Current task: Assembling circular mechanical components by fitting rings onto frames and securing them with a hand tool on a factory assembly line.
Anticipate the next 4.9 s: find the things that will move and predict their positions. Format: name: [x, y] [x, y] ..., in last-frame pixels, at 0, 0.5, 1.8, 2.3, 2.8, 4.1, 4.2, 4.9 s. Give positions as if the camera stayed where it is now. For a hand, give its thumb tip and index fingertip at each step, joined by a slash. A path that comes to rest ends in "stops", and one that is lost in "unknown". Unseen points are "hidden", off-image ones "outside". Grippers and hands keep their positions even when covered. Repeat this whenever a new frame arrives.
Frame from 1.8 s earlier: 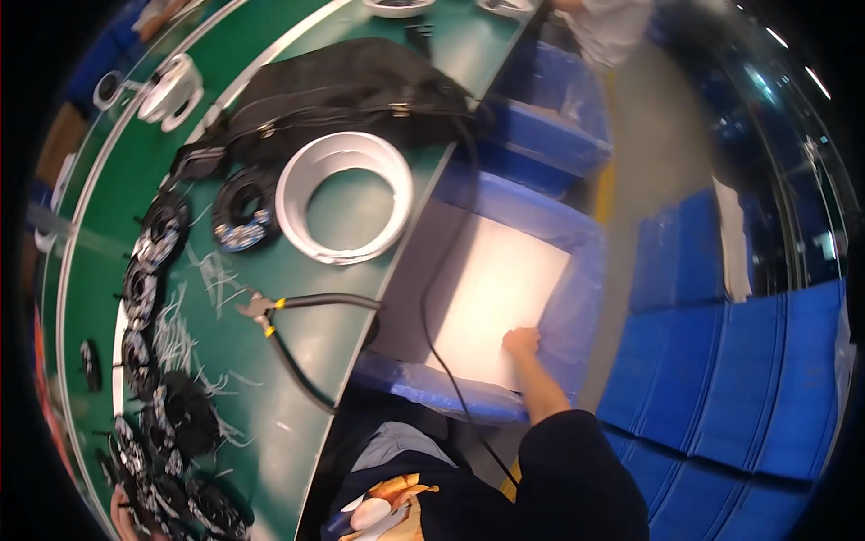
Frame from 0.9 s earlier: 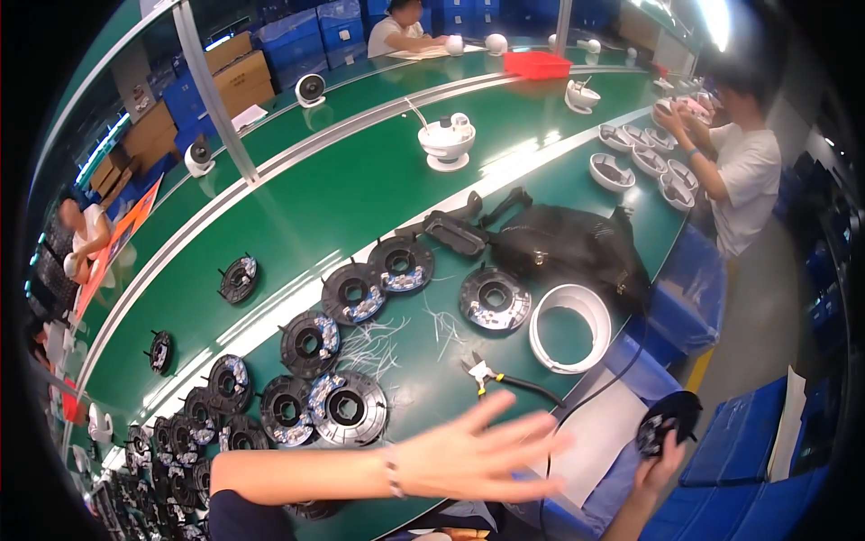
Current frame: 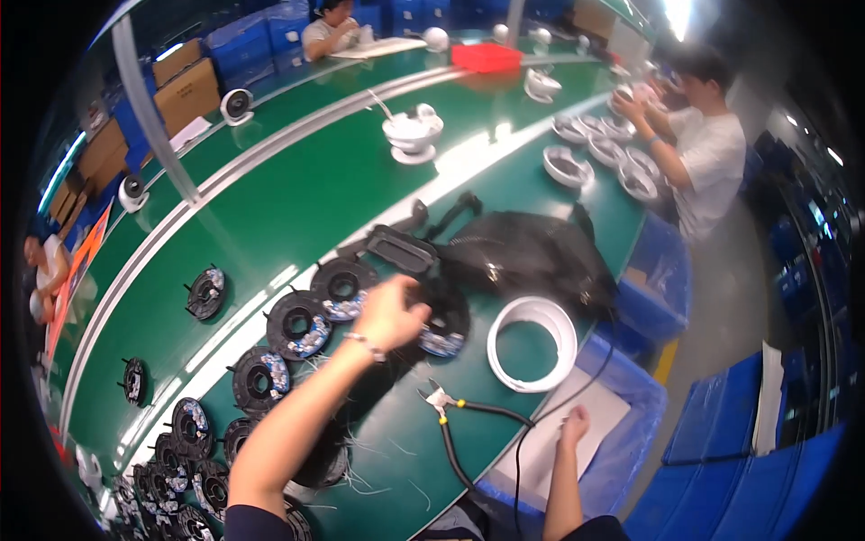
black disc with circuit board: [614, 408] [585, 395] hidden hidden hidden hidden hidden hidden
black disc with circuit board: [437, 321] [580, 482] hidden hidden hidden hidden hidden hidden
black disc with circuit board: [205, 293] [205, 293] [205, 293] [205, 293] [279, 216] [475, 437] [506, 444] [504, 445]
black disc with circuit board: [134, 380] [134, 380] [134, 380] [134, 380] [134, 380] [134, 380] [134, 380] [254, 268]
left hand: [425, 311]/[409, 282] [526, 519]/[531, 463] [225, 480]/[225, 457] [248, 273]/[245, 261] [259, 226]/[260, 223] [215, 412]/[177, 352] [216, 397]/[182, 336] [227, 277]/[216, 247]
right hand: [569, 407]/[573, 405] [569, 501]/[567, 451] [565, 381]/[572, 377] [571, 367]/[583, 361] [679, 432]/[688, 412] [494, 432]/[495, 428] [502, 433]/[501, 429] [619, 469]/[633, 441]

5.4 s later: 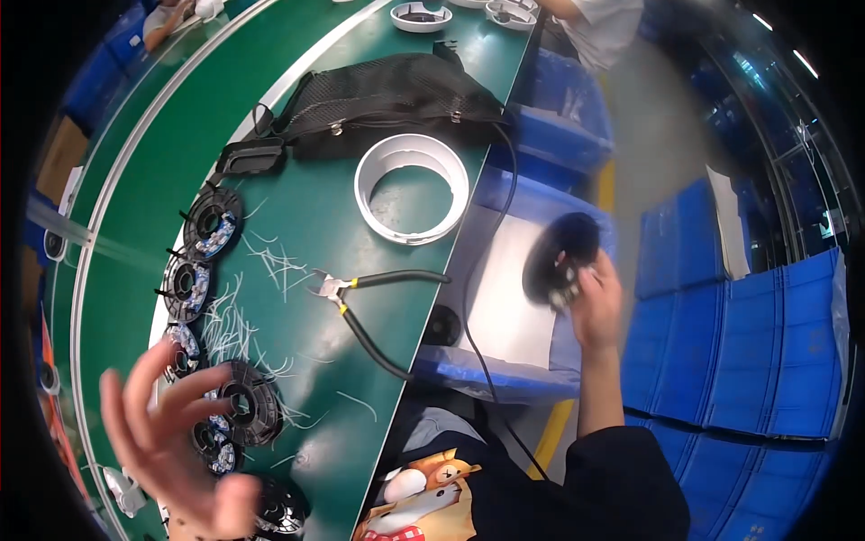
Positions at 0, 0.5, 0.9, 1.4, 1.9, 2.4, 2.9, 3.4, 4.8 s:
black disc with circuit board: [561, 260] [516, 266] [488, 270] [461, 274] stops
black disc with circuit board: [247, 403] [247, 403] [240, 417] [521, 312] [475, 236] stops
black disc with circuit board: [181, 348] [181, 348] [181, 348] [181, 348] [181, 348] [181, 348] [152, 383] [589, 249] [502, 352]
black disc with circuit board: [186, 285] [186, 285] [186, 285] [186, 285] [186, 285] [186, 285] [186, 285] [186, 285] [578, 303]
left hand: [246, 482]/[102, 347] [204, 457]/[181, 427] [231, 417]/[221, 372] [425, 437]/[366, 255] [157, 484]/[124, 452] [142, 405]/[115, 381] [147, 383]/[133, 350] [246, 351]/[220, 242] [425, 494]/[215, 271]
right hand: [582, 268]/[581, 240] [449, 260]/[456, 251] [562, 269]/[576, 251] [525, 327]/[529, 276] [464, 240]/[462, 237] [428, 261]/[430, 250] [581, 268]/[598, 233] [603, 256]/[601, 244] [610, 278]/[598, 261]

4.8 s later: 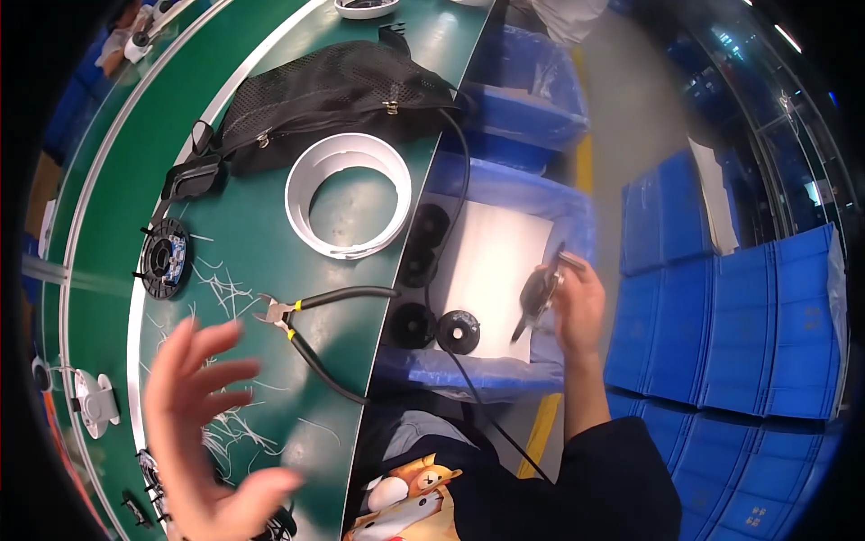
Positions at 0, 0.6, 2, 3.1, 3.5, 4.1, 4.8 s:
black disc with circuit board: [538, 295] [482, 290] [482, 329] stops
black disc with circuit board: [165, 258] [165, 258] [500, 250] [508, 275] stops
black disc with circuit board: [189, 451] [189, 451] [189, 451] [187, 505] [520, 434] [510, 344] [535, 417]
black disc with circuit board: [260, 504] [260, 504] [260, 504] [260, 504] [260, 504] [260, 504] outside
left hand: [313, 478]/[173, 305] [141, 277]/[119, 257] [183, 539]/[151, 516] outside/[199, 528] [485, 525]/[521, 493] outside/[223, 527] outside
right hand: [566, 270]/[554, 253] [494, 283]/[511, 281] [505, 248]/[503, 253] [673, 292]/[692, 260] [528, 438]/[501, 380] [511, 343]/[528, 331] [471, 540]/[420, 476]

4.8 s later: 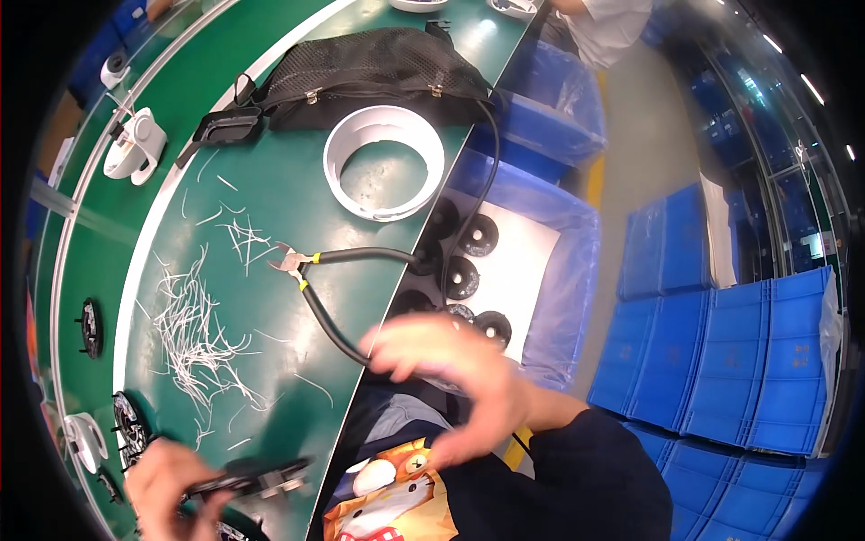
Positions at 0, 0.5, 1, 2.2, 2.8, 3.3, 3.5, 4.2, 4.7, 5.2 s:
black disc with circuit board: [247, 480] [559, 262] [558, 276] hidden [516, 311] hidden hidden hidden hidden hidden
black disc with circuit board: hidden hidden [168, 441] [496, 255] [532, 272] hidden hidden hidden hidden hidden
white round housing with wires: [135, 143] [135, 143] [135, 143] [135, 143] [135, 143] [203, 69] [227, 46] [88, 341] [144, 387] [129, 430]
black and yellow cutting pliers: [305, 268] [305, 268] [305, 268] [305, 268] [305, 268] [305, 268] [305, 268] [305, 268] [322, 340] [133, 380]
left hand: [234, 500]/[200, 479] [194, 432]/[159, 361] [167, 436]/[131, 397] [402, 463]/[467, 441] [122, 395]/[98, 327] [194, 76]/[192, 98] [228, 60]/[230, 62] [110, 378]/[101, 324] [161, 413]/[147, 379] [133, 407]/[120, 397]
right hand: [423, 454]/[388, 364] [568, 264]/[570, 261] [573, 280]/[588, 284] [546, 269]/[513, 229] [525, 271]/[523, 269] [497, 362]/[535, 313] [381, 452]/[364, 370] [361, 375]/[361, 293] [374, 364]/[330, 320] [179, 387]/[115, 361]

